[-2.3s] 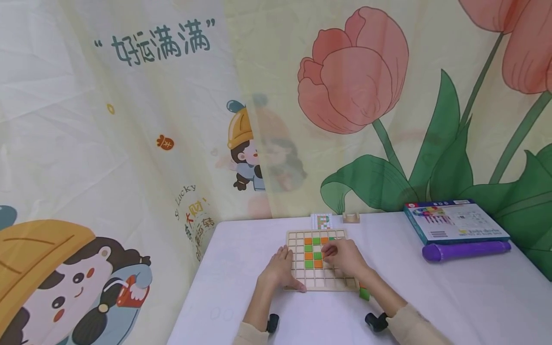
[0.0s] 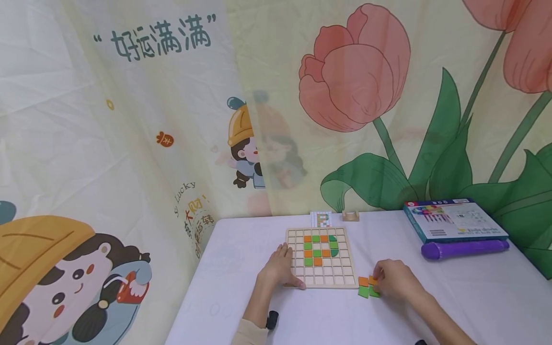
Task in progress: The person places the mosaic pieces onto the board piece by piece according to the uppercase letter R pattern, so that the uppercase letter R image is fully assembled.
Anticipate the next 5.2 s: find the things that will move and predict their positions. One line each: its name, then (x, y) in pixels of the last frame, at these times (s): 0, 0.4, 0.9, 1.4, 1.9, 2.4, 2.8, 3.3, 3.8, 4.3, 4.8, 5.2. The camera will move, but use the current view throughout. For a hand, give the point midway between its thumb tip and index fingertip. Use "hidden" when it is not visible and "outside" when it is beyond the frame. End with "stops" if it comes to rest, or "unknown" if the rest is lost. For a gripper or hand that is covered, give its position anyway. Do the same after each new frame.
green square tile: (374, 291) (372, 298) (373, 296) (348, 273) (331, 267) stops
orange square tile: (373, 281) (373, 281) (373, 281) (373, 281) (373, 281) (373, 281) (373, 281) (373, 281) (373, 281) (373, 280) (368, 274) (354, 270)
right hand: (374, 287) (369, 297) (371, 291) (346, 267) (329, 262) (325, 266) (329, 264) (349, 262) (366, 274) (370, 279) (368, 270) (351, 265)

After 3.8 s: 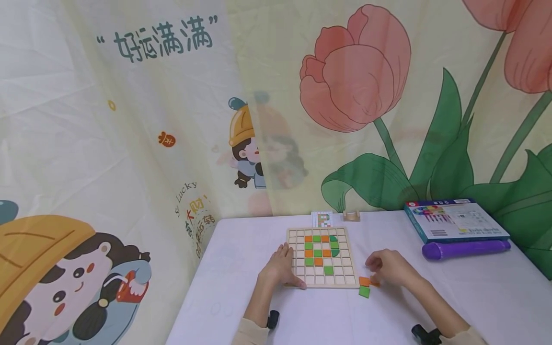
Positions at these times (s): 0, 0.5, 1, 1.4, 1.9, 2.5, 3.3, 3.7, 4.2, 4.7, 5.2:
orange square tile: (374, 282) (374, 281) (369, 274) (355, 270) (339, 275) (340, 280) stops
right hand: (367, 274) (371, 280) (369, 270) (352, 265) (336, 270) (338, 275) (353, 281) (363, 294) (364, 289) (363, 280) (362, 278)

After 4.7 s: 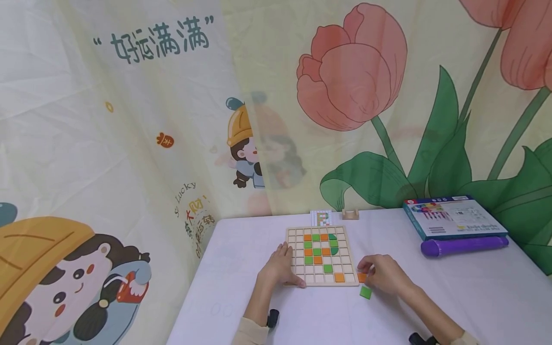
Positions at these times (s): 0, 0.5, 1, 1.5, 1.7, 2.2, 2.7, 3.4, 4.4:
orange square tile: (362, 277) (362, 278) (349, 267) (334, 264) (328, 264) (318, 266) (309, 268) stops
right hand: (362, 278) (360, 276) (347, 264) (332, 261) (327, 260) (317, 261) (307, 264) (307, 265) (347, 280)

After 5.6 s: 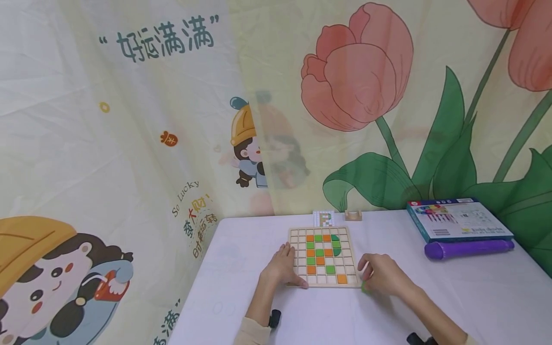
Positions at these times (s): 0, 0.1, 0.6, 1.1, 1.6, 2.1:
green square tile: (365, 287) (362, 283) (338, 269) (321, 269) (313, 276) hidden
right hand: (361, 281) (357, 277) (336, 261) (320, 263) (312, 270) unknown

